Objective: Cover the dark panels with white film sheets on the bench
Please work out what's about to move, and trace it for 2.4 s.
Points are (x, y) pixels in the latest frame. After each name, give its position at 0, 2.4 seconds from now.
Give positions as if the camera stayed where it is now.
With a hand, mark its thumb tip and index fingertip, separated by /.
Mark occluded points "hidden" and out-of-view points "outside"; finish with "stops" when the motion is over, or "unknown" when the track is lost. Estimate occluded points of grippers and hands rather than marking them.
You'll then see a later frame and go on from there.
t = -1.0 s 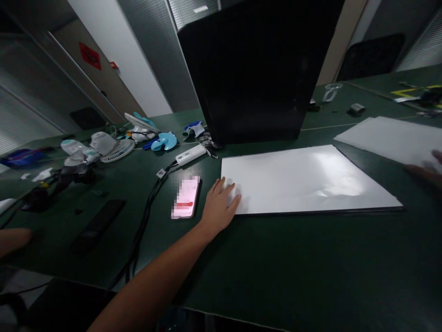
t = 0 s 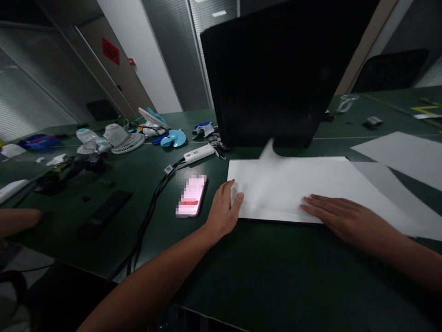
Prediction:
matte white film sheet: (318, 189) (287, 208)
matte white film sheet: (404, 155) (307, 179)
right hand: (327, 222)/(306, 207) (344, 209)/(335, 185)

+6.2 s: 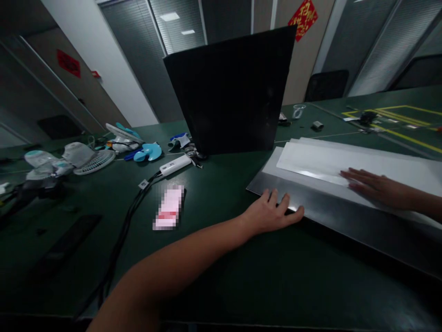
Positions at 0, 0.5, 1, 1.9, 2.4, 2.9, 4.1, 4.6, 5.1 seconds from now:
dark flat panel: (338, 214) (284, 214) (273, 207) (203, 200) (203, 200) hidden hidden hidden hidden
glossy white film sheet: (359, 168) (342, 153) stops
translucent matte film sheet: hidden (321, 176) (329, 171) (277, 206) (274, 201) (277, 205) hidden hidden hidden
matte white film sheet: (255, 204) (255, 204) (255, 204) (255, 204) (321, 162) hidden (269, 198) (270, 197) (277, 196)
left hand: (286, 216)/(303, 209) (227, 243)/(244, 230) (246, 245)/(259, 240) (238, 247)/(249, 241) (232, 241)/(237, 230) (232, 240)/(235, 232) (232, 238)/(239, 233) (233, 233)/(234, 228) (225, 211)/(217, 192)

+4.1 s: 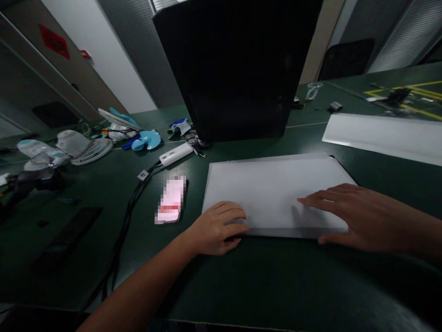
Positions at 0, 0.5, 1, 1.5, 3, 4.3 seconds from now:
matte white film sheet: (283, 192) (284, 191) (290, 189) (284, 183) (282, 181) hidden
matte white film sheet: hidden hidden hidden hidden (362, 153) (284, 180)
left hand: (240, 236)/(248, 230) (241, 230)/(242, 224) (231, 205)/(221, 184) (229, 203)/(221, 182) (234, 216)/(226, 192) (230, 203)/(221, 183)
right hand: (324, 239)/(298, 201) (321, 235)/(291, 208) (328, 175)/(342, 163) unknown

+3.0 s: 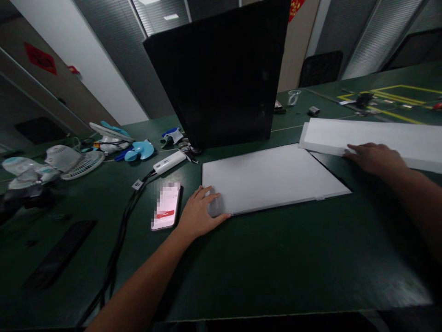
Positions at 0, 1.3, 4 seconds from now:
matte white film sheet: (338, 150) (271, 179) (207, 174)
left hand: (228, 216)/(219, 195) (223, 204)/(215, 186) (221, 205)/(214, 187)

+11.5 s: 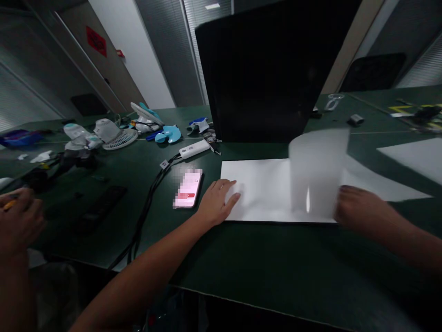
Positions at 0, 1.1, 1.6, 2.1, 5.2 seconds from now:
matte white film sheet: (418, 157) (418, 157) (418, 157) (425, 151) (336, 182)
left hand: (239, 194)/(236, 183) (230, 192)/(227, 177) (233, 194)/(234, 183) (233, 195)/(233, 184) (233, 192)/(231, 181)

